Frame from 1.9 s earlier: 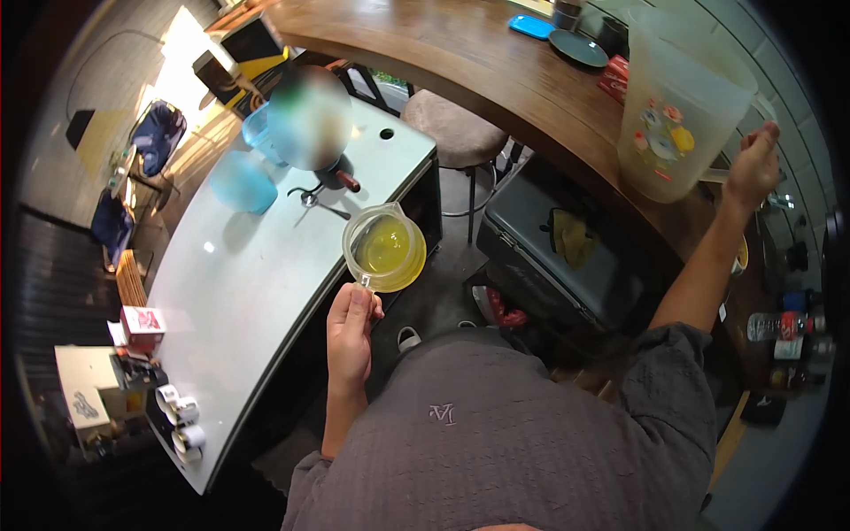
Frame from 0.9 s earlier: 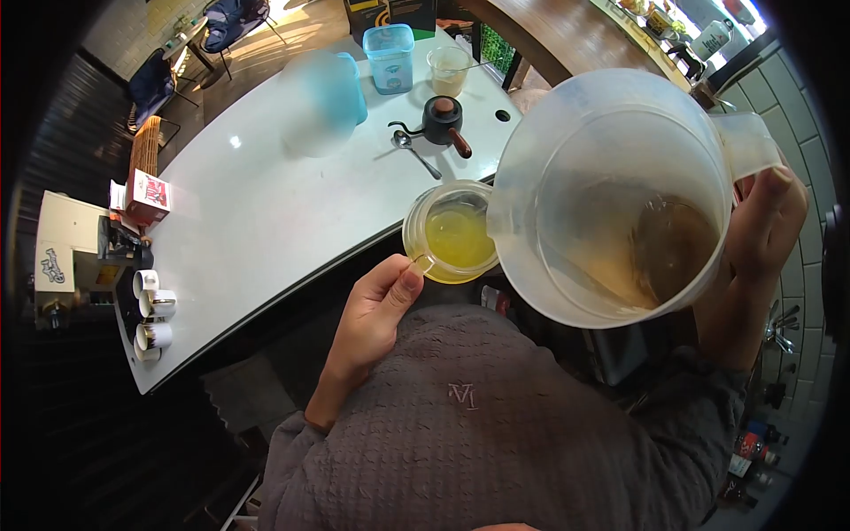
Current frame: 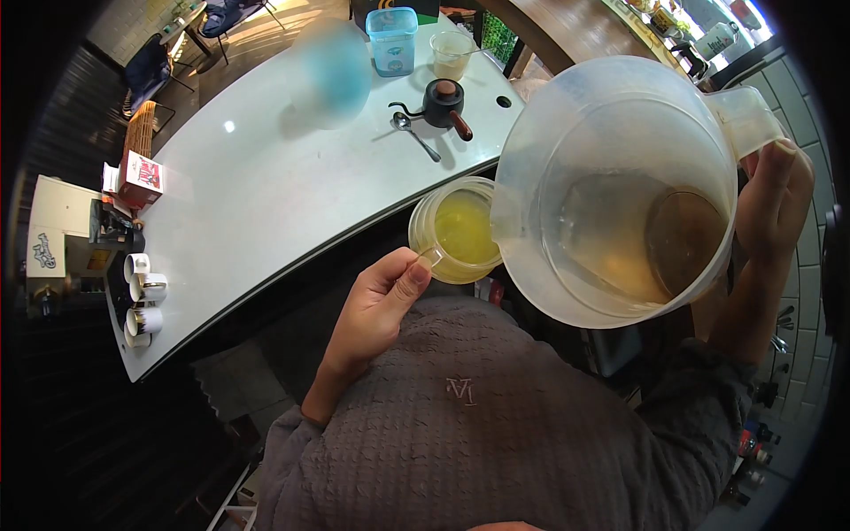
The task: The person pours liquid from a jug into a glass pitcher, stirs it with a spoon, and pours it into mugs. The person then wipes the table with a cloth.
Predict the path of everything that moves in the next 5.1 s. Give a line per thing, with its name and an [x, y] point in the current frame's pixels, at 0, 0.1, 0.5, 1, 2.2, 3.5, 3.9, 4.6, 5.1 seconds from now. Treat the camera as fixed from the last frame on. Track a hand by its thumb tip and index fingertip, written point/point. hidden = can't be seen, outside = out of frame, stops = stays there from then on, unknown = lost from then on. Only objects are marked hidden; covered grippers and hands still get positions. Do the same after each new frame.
large translucent plastic jug with floral print: [620, 192] [620, 193] [621, 194] [617, 200] [615, 217] [619, 210] [627, 210] [647, 229] [666, 244]
small glass pitcher: [457, 230] [457, 230] [460, 235] [456, 241] [448, 248] [448, 236] [458, 233] [484, 242] [510, 253]
left hand: [424, 266]/[430, 285] [422, 264]/[423, 293] [427, 272]/[437, 289] [419, 272]/[424, 299] [408, 277]/[407, 306] [408, 265]/[408, 294] [418, 261]/[415, 290] [445, 271]/[437, 299] [473, 281]/[464, 306]
right hand: [776, 134]/[751, 164] [775, 134]/[750, 165] [763, 130]/[735, 147] [764, 135]/[742, 165] [775, 154]/[753, 186] [769, 142]/[745, 176] [774, 150]/[748, 177] [782, 184]/[756, 199] [793, 210]/[766, 221]

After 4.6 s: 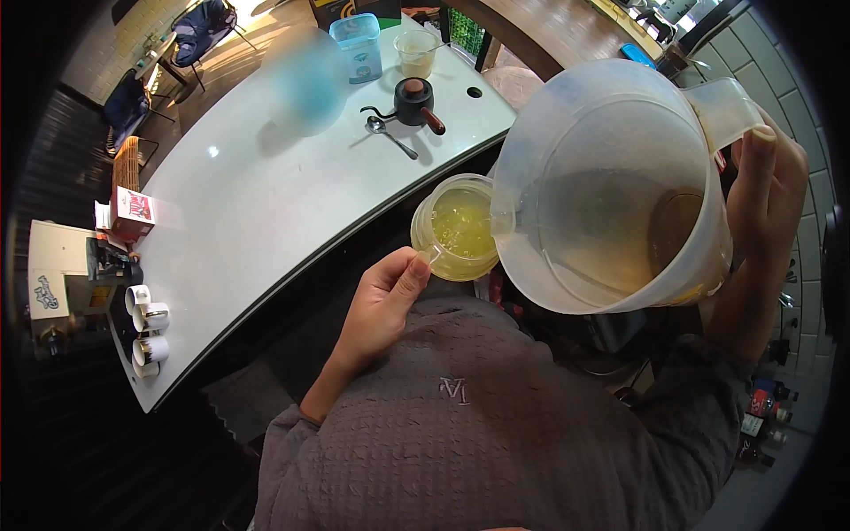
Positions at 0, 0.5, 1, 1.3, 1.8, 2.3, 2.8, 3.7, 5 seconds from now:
large translucent plastic jug with floral print: [615, 189] [640, 202] [657, 205] [665, 206] [658, 205] [658, 209] [646, 204] [620, 191] [597, 198]
small glass pitcher: [457, 227] [485, 234] [509, 234] [520, 234] [529, 234] [526, 234] [506, 231] [464, 215] [437, 205]
left hand: [422, 259]/[419, 288] [451, 266]/[447, 293] [478, 264]/[473, 291] [489, 264]/[482, 290] [501, 261]/[495, 288] [496, 260]/[491, 287] [474, 256]/[468, 283] [427, 240]/[425, 269] [396, 227]/[393, 255]
right hand: [748, 115]/[728, 141] [767, 143]/[744, 164] unknown

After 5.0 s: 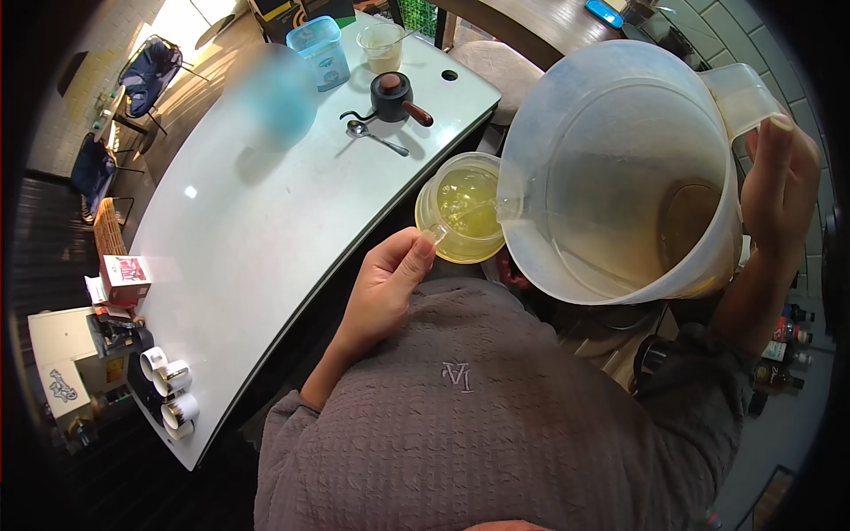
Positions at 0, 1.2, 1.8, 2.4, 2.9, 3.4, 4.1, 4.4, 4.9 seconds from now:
large translucent plastic jug with floral print: [623, 175] [651, 184] [668, 185] [680, 189] [676, 189] [668, 186] [656, 187] [648, 182] [638, 167]
small glass pitcher: [462, 207] [504, 214] [537, 218] [562, 221] [562, 228] [543, 229] [516, 221] [503, 213] [484, 196]
left hand: [426, 239]/[427, 268] [473, 244]/[473, 272] [514, 249]/[508, 274] [539, 250]/[531, 274] [540, 255]/[532, 280] [517, 260]/[514, 283] [490, 249]/[491, 276] [475, 241]/[476, 268] [452, 223]/[453, 254]
right hand: [773, 114]/[753, 139] [792, 138]/[768, 156] [794, 145]/[777, 165] [799, 153]/[776, 159] [797, 152]/[773, 157] [800, 144]/[773, 146] [797, 142]/[765, 143] [785, 133]/[765, 152] [778, 111]/[759, 131]

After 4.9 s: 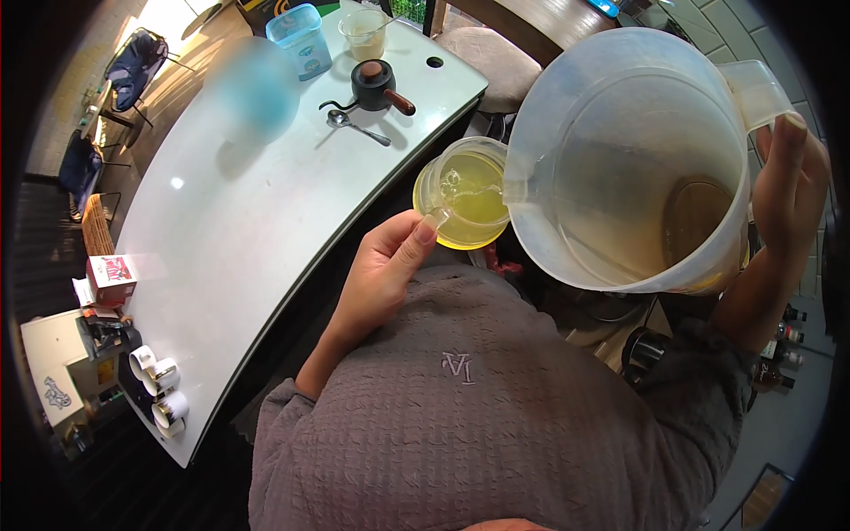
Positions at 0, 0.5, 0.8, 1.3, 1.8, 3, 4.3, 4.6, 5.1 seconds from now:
large translucent plastic jug with floral print: [631, 163] [611, 150] [606, 144] [602, 143] [612, 152] [721, 186] [718, 128] stops
small glass pitcher: [462, 192] [430, 180] [417, 176] [409, 175] [422, 183] [568, 207] [476, 195] [352, 205] [245, 217]
left hand: [428, 223]/[430, 254] [396, 215]/[399, 244] [385, 211]/[389, 241] [380, 212]/[382, 242] [391, 220]/[399, 246] [514, 235]/[499, 258] [416, 239]/[430, 269] [316, 249]/[336, 276] [244, 245]/[254, 265]
right hand: [787, 116]/[764, 134] [769, 71]/[747, 109] [762, 65]/[733, 87] [761, 55]/[738, 93] [777, 78]/[746, 105] [820, 236]/[787, 197] [761, 203]/[764, 206] [498, 167]/[499, 164] [355, 152]/[373, 140]

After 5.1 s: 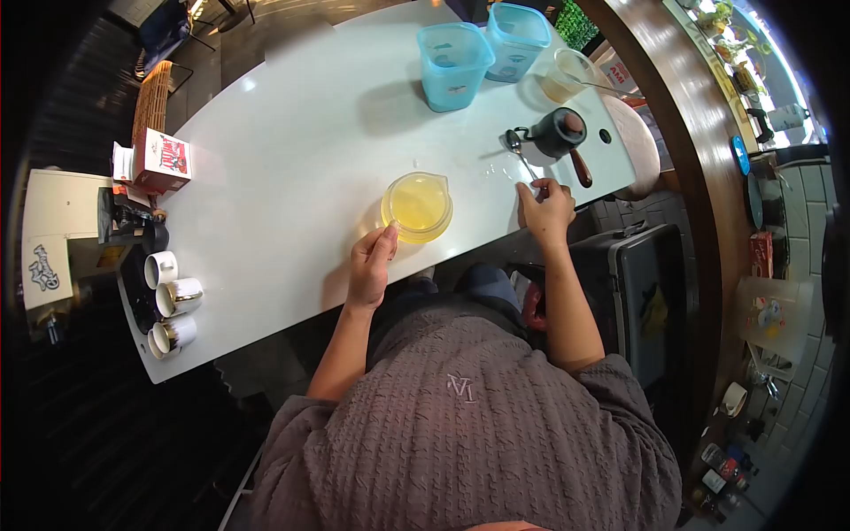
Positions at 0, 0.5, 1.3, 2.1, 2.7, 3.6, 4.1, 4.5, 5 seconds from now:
long metal spoon: [523, 159] [525, 165] [492, 162] [420, 173] [422, 179] [410, 191] [406, 193] [407, 187] [404, 194]
left hand: [388, 229]/[388, 255] [390, 213]/[393, 237] [396, 215]/[401, 234] [395, 217]/[394, 239] [396, 218]/[398, 239] stops
right hand: [521, 188]/[539, 185] [535, 188]/[546, 186] [548, 167]/[528, 160] [434, 183]/[430, 176] [430, 179]/[430, 175] [417, 193]/[419, 190] [416, 194]/[420, 193] [416, 190]/[419, 188] [417, 196]/[415, 195]

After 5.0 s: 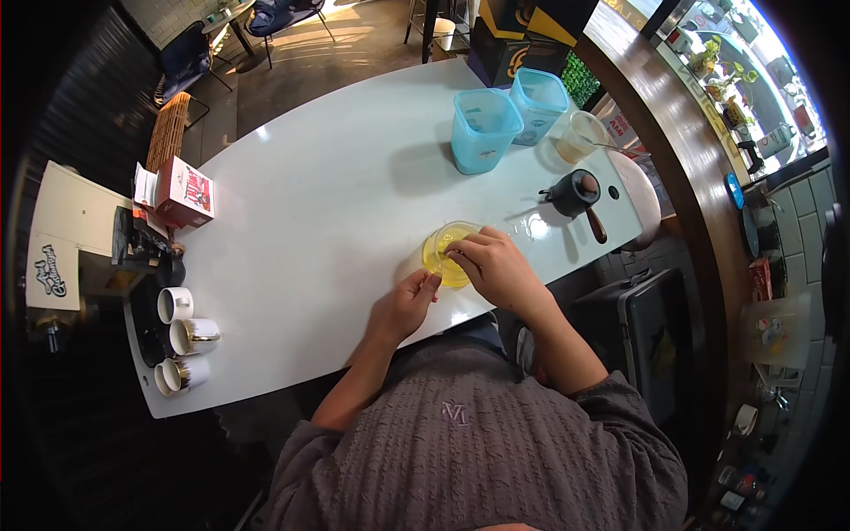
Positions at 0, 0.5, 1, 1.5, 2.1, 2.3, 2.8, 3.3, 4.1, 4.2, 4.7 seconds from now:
small glass pitcher: [452, 255] [452, 255] [452, 255] [452, 255] [452, 255] [455, 254] [461, 243] [462, 241] [472, 228] stops
long metal spoon: [450, 254] [453, 260] [482, 243] [501, 249] [541, 226] stops
left hand: [434, 274]/[436, 293] [435, 274]/[436, 293] [433, 276]/[434, 295] [434, 274]/[436, 293] [433, 278]/[434, 278] [439, 281]/[434, 280] [463, 286]/[453, 275] [374, 281]/[376, 278] [374, 282]/[376, 277] [377, 283]/[378, 281] [371, 302]/[373, 299]
right hand: [460, 256]/[457, 254] [463, 258]/[460, 251] [494, 259]/[493, 252] [525, 276]/[521, 269] [559, 245]/[560, 242] [552, 246]/[555, 246] [552, 244]/[557, 243] [464, 276]/[497, 225] [495, 258]/[505, 237] [492, 252]/[507, 225] [498, 207]/[494, 190]

